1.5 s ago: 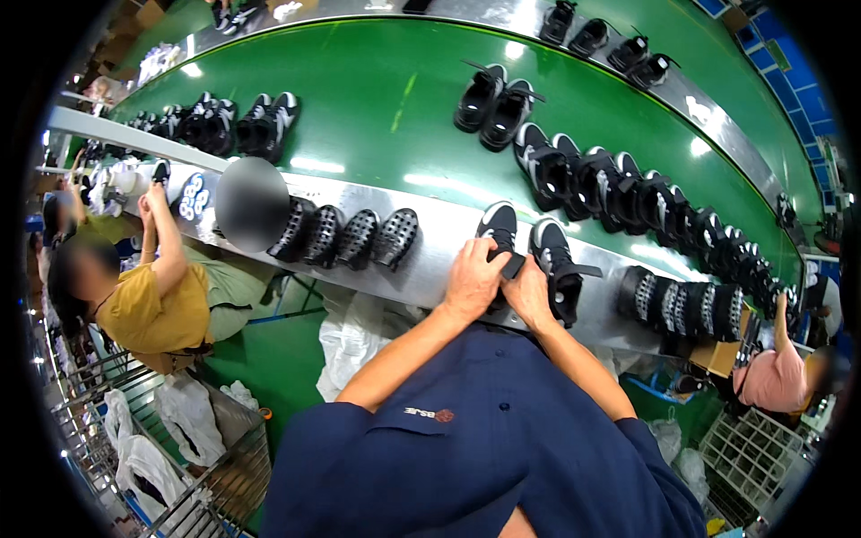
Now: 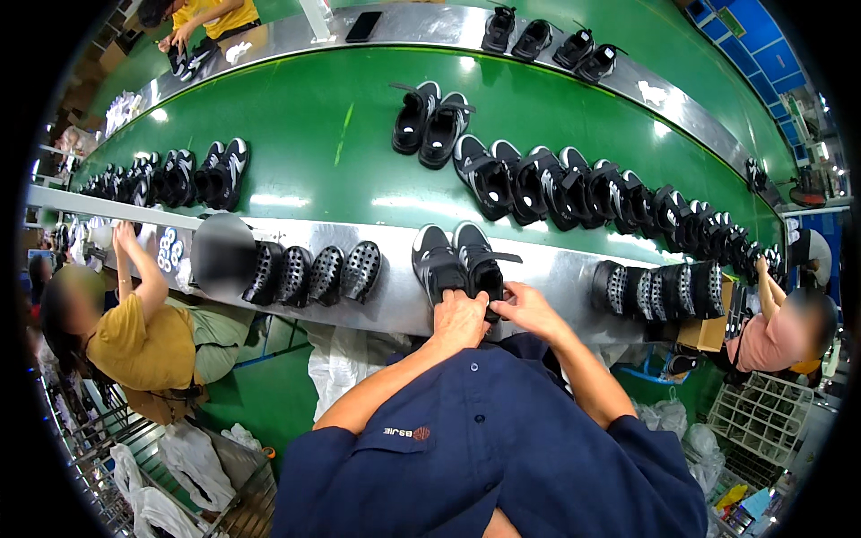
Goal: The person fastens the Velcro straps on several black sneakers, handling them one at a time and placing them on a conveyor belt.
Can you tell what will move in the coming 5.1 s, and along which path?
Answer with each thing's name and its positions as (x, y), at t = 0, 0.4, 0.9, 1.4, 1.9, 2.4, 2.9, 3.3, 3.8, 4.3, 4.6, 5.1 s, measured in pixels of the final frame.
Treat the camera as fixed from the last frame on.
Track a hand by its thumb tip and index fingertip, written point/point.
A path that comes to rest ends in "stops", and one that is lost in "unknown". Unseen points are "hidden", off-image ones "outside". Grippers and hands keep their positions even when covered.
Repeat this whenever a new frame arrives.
black sneaker with Velcro strap: (437, 266) (321, 146) (277, 166) stops
black sneaker with Velcro strap: (479, 266) (361, 154) (305, 169) stops
black sneaker with Velcro strap: (414, 117) (414, 117) (414, 117) (434, 166) (457, 251) (464, 254) (464, 254) (464, 254) (464, 254) (456, 266) (497, 269) (497, 269)
black sneaker with Velcro strap: (444, 129) (444, 129) (444, 129) (478, 178) (495, 261) (501, 273) (508, 265) (515, 260) (514, 263) (508, 267) (542, 279) (542, 279)
black sneaker with Velcro strap: (482, 176) (483, 174) (509, 152) (479, 150) stops
black sneaker with Velcro strap: (518, 182) (514, 173) (539, 165) (508, 171) stops
black perforated shoe insert: hidden hidden hidden hidden hidden (657, 300) (526, 303) hidden hidden hidden hidden hidden
left hand: (486, 324)/(480, 300) (351, 206)/(346, 189) (410, 182)/(421, 147) (474, 212)/(451, 198) (490, 321)/(486, 290) (494, 270)/(489, 265) (515, 276)/(511, 264) (517, 280)/(517, 272) (506, 284)/(501, 238) (457, 295)/(439, 279) (459, 302)/(454, 287) (355, 304)/(328, 293)
right hand: (492, 308)/(496, 295) (493, 229)/(497, 197) (506, 190)/(523, 188) (499, 206)/(510, 185) (506, 292)/(512, 279) (634, 312)/(647, 321) (533, 319)/(546, 323) (523, 297)/(527, 294) (523, 286)/(533, 276) (519, 284)/(525, 284) (556, 312)/(571, 300) (440, 314)/(454, 296)

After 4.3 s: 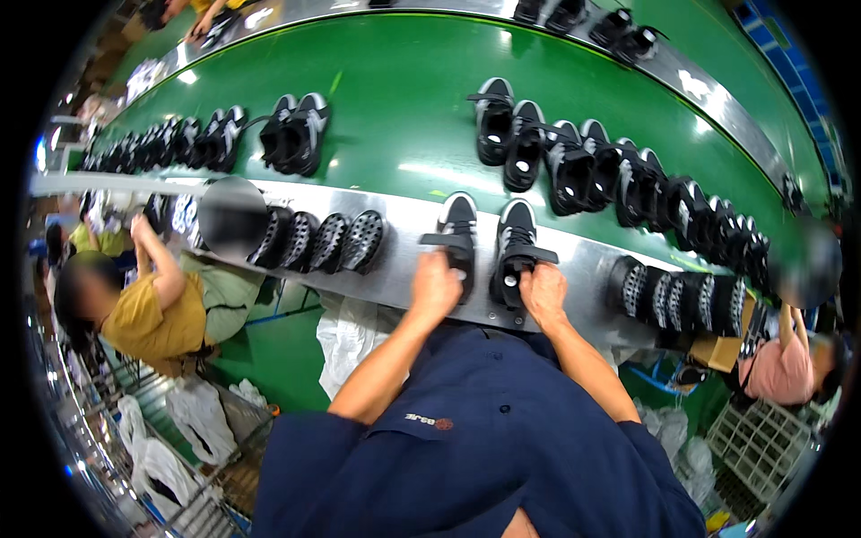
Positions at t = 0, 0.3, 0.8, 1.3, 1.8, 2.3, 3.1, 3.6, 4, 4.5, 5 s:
black sneaker with Velcro strap: (456, 242) (494, 251) (494, 251) (496, 253) (514, 245) (496, 248) (487, 252) (486, 248) (482, 248) (468, 258) (469, 258)
black sneaker with Velcro strap: (515, 249) (549, 268) stops
black perforated shoe insert: (331, 242) (331, 242) (330, 235) (478, 313) (518, 295) hidden hidden hidden hidden hidden hidden
left hand: (457, 272)/(440, 254) (454, 281)/(450, 264) (343, 274)/(317, 261) (483, 272)/(481, 262) (507, 268)/(508, 255) (491, 266)/(490, 251) (483, 264)/(491, 258) (474, 260)/(480, 241) (491, 280)/(492, 275) (468, 288)/(461, 277) (466, 284)/(463, 279)
right hand: (526, 268)/(533, 269) (561, 303)/(579, 292) (428, 293)/(447, 275) (472, 331)/(509, 306) (528, 313)/(545, 314) (492, 281)/(507, 280) (499, 276)/(513, 266) (490, 277)/(504, 276) (496, 277)/(507, 273) (468, 286)/(483, 283) (464, 287)/(475, 288)

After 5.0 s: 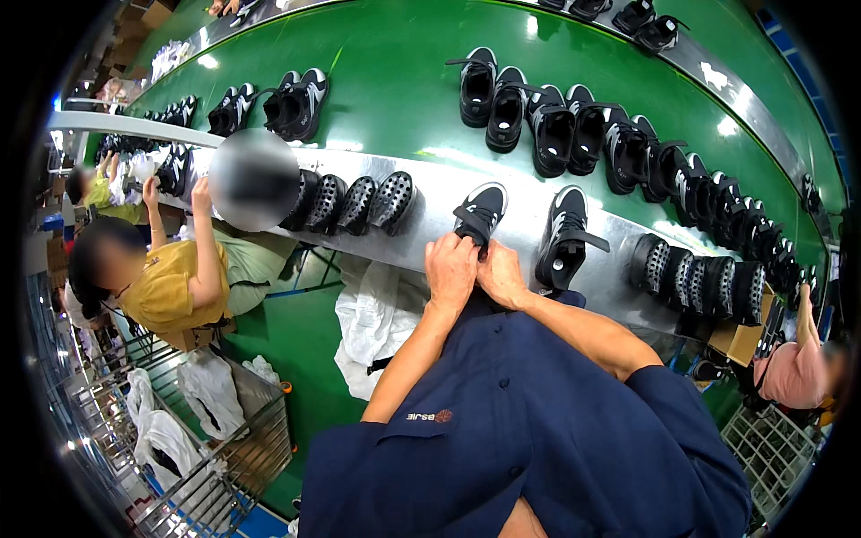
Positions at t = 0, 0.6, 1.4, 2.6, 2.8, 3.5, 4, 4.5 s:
black sneaker with Velcro strap: (478, 222) (478, 226) (468, 258) (454, 268) (454, 226) (460, 221) (456, 228) (456, 228)
left hand: (475, 248)/(472, 243) (465, 250)/(463, 243) (428, 286)/(436, 247) (428, 273)/(419, 241) (437, 257)/(424, 241) (441, 246)/(441, 239) (552, 260)/(540, 260) (538, 260)/(527, 260)
right hand: (473, 253)/(485, 255) (482, 263)/(493, 263) (482, 284)/(473, 256) (472, 250)/(484, 241) (530, 252)/(539, 253) (464, 259)/(476, 265) (534, 260)/(534, 263) (528, 264)/(531, 263)

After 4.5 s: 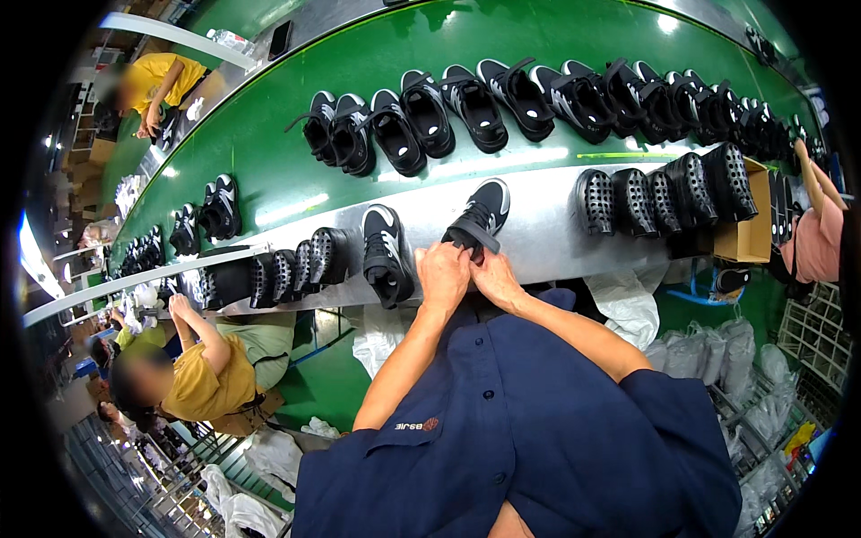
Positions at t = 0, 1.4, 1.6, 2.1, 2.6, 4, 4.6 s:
black sneaker with Velcro strap: (386, 254) (386, 254) (386, 254) (386, 254) (383, 253) (241, 192) (234, 204)
black sneaker with Velcro strap: (478, 221) (466, 226) (469, 224) (479, 218) (476, 224) (263, 185) (250, 196)
black sneaker with Velcro strap: (321, 129) (321, 129) (321, 129) (321, 129) (321, 129) (321, 129) (258, 140)
black sneaker with Velcro strap: (352, 134) (352, 134) (352, 134) (352, 134) (352, 134) (352, 134) (290, 135)
black sneaker with Velcro strap: (397, 133) (397, 133) (397, 133) (397, 133) (397, 133) (397, 133) (370, 122)
black sneaker with Velcro strap: (428, 114) (428, 114) (428, 114) (428, 114) (428, 114) (428, 114) (398, 100)
black sneaker with Velcro strap: (474, 109) (474, 109) (474, 109) (474, 109) (474, 109) (473, 73) (438, 78)
black sneaker with Velcro strap: (517, 100) (517, 100) (517, 100) (517, 100) (517, 100) (514, 78) (473, 96)
left hand: (470, 251)/(461, 254) (457, 245)/(462, 257) (469, 249)/(467, 258) (473, 246)/(461, 239) (421, 302)/(415, 295) (273, 218)/(266, 209) (331, 177)/(321, 170)
right hand: (467, 257)/(474, 253) (473, 247)/(480, 255) (491, 247)/(502, 254) (497, 243)/(495, 235) (495, 249)/(500, 221) (490, 109)/(506, 101) (397, 161)/(403, 143)

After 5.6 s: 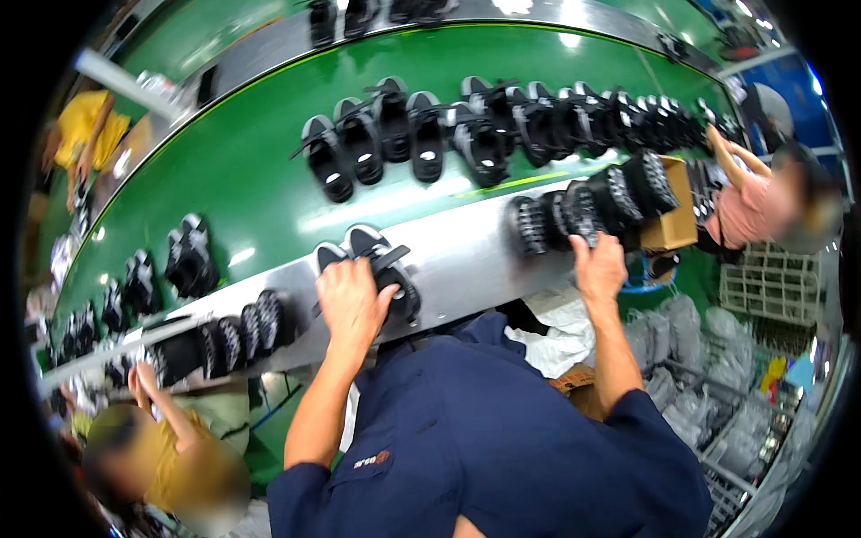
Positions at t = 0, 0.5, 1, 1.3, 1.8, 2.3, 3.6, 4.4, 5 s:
black sneaker with Velcro strap: (334, 269) (322, 298) (322, 298) (322, 298) (322, 298) (349, 280) (334, 287) (341, 281) (350, 277)
black sneaker with Velcro strap: (385, 272) (387, 263) (394, 264) (405, 250) (410, 248) (416, 251) stops
black perforated shoe insert: (583, 215) (438, 305) (430, 296) hidden hidden hidden hidden hidden hidden
black perforated shoe insert: hidden hidden hidden hidden hidden (256, 334) (414, 321) (399, 264) hidden
left hand: (387, 291)/(366, 268) (386, 268)/(371, 260) (401, 273)/(396, 265) (409, 260)/(403, 253) (410, 272)/(379, 236) (382, 295)/(363, 276) (382, 287)/(382, 285) (379, 263)/(380, 258) (380, 293)/(356, 255)
right hand: (571, 240)/(593, 237) (447, 319)/(476, 318) (434, 300)/(462, 299) (423, 283)/(435, 267) (428, 262)/(440, 252) (426, 270)/(438, 257) (401, 353)/(426, 330) (389, 296)/(398, 287) (392, 291)/(404, 269)

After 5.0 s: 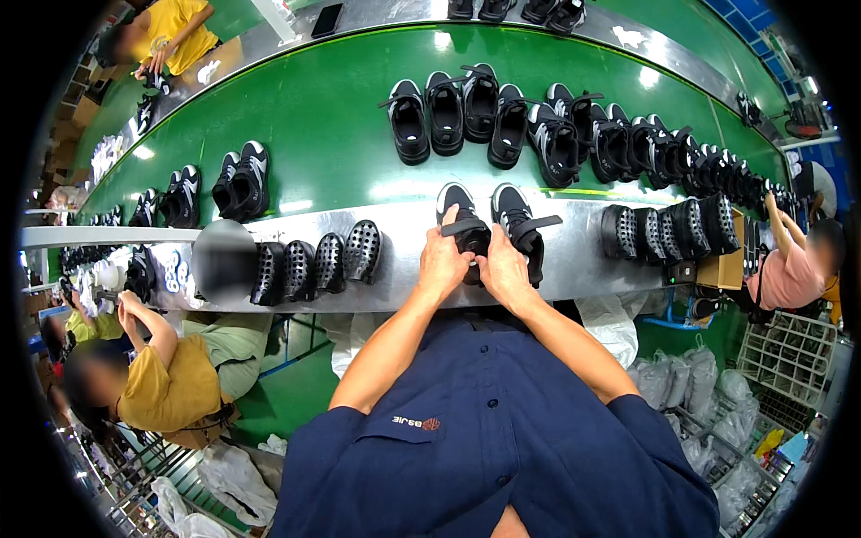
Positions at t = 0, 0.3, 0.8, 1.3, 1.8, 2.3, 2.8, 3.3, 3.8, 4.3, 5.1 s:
black sneaker with Velcro strap: (461, 226) (455, 221) (449, 224) (450, 228) (462, 229) (470, 226) (290, 159) (277, 166) stops
black sneaker with Velcro strap: (518, 229) (518, 229) (518, 229) (514, 222) (501, 227) (506, 226) (328, 153) (304, 160) stops
black sneaker with Velcro strap: (409, 121) (409, 121) (409, 121) (409, 121) (409, 121) (409, 121) (409, 121) (409, 121) (383, 138) (450, 238) (455, 250)
black sneaker with Velcro strap: (444, 113) (444, 113) (444, 113) (444, 113) (444, 113) (444, 113) (444, 113) (444, 113) (425, 128) (495, 227) (501, 238)
black sneaker with Velcro strap: (479, 102) (479, 102) (479, 102) (479, 102) (479, 102) (479, 102) (479, 102) (479, 102) (457, 95) (450, 101) (450, 101)
black sneaker with Velcro strap: (507, 126) (507, 126) (507, 126) (507, 126) (507, 126) (507, 126) (507, 126) (507, 126) (493, 97) (483, 112) (483, 112)
black sneaker with Velcro strap: (553, 145) (553, 145) (553, 145) (553, 145) (553, 145) (553, 145) (539, 140) (538, 111) stops
black sneaker with Velcro strap: (570, 121) (570, 121) (570, 121) (570, 121) (570, 121) (570, 121) (562, 109) (563, 88) (557, 101) stops
black perforated shoe insert: hidden hidden hidden hidden hidden hidden hidden hidden hidden (676, 230) (536, 245)
left hand: (466, 258)/(453, 213) (461, 250)/(454, 211) (472, 245)/(471, 240) (461, 290)/(463, 263) (488, 284)/(491, 269) (492, 284)/(493, 271) (326, 201)/(324, 187) (370, 184)/(370, 154) (444, 158)/(424, 155) (494, 293)/(488, 264) (493, 210)/(483, 218)
right hand: (478, 258)/(495, 240) (475, 247)/(491, 240) (476, 247)/(489, 239) (508, 261)/(515, 256) (509, 247)/(518, 234) (522, 258)/(521, 251) (554, 160)/(570, 135) (554, 119)/(570, 109) (484, 137)/(490, 110) (643, 269)/(658, 267) (554, 264)/(568, 266)

